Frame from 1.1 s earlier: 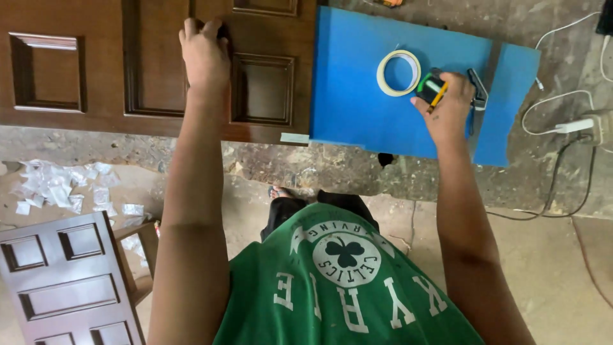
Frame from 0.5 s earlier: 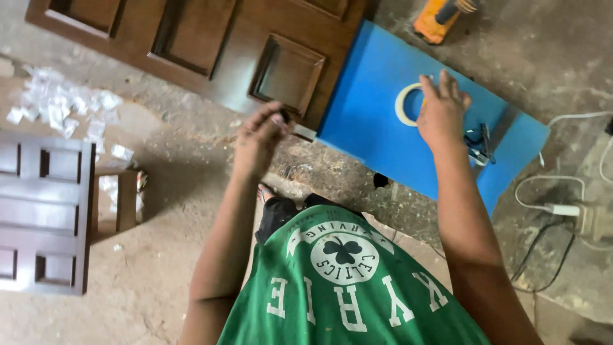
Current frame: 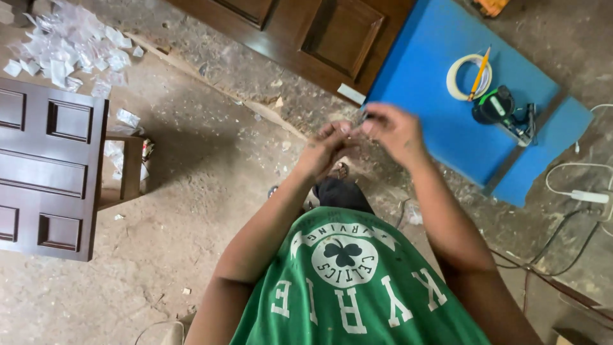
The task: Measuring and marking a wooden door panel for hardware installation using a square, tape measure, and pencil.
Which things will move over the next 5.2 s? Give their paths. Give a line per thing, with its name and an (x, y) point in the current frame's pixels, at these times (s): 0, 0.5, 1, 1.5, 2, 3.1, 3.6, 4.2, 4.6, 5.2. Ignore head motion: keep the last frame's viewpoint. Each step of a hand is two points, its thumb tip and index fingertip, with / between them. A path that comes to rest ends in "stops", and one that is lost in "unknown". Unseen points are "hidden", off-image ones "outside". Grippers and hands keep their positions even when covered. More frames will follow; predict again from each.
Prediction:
black round knob: (363, 118) (359, 84) (357, 85) (359, 84) (359, 83) (363, 87) (362, 92) (360, 95) stops
left hand: (347, 129)/(350, 129) (294, 196)/(296, 194) (345, 89)/(355, 75) (353, 76)/(356, 69) (353, 78)/(355, 73) (351, 93)/(354, 90) (349, 92)/(354, 91) (344, 96)/(351, 95) stops
right hand: (361, 127)/(366, 108) (359, 91)/(361, 84) (358, 89)/(361, 83) (363, 85)/(365, 78) (364, 86)/(368, 79) (370, 89)/(375, 79) (369, 93)/(373, 86) (366, 98)/(368, 94) stops

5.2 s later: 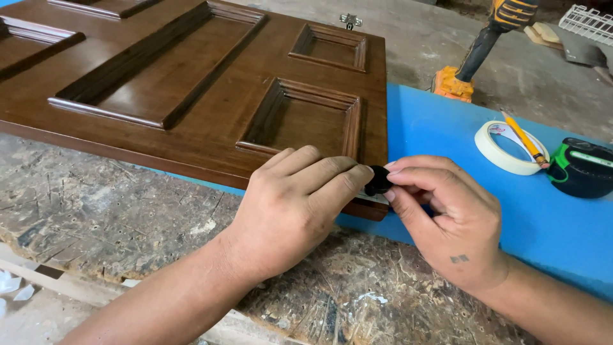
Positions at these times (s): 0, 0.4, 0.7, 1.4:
left hand: (352, 176)/(367, 171) (345, 167)/(357, 148) (331, 164)/(334, 164) (304, 328)/(279, 275)
right hand: (390, 190)/(393, 177) (401, 190)/(407, 166) (436, 194)/(446, 170) outside

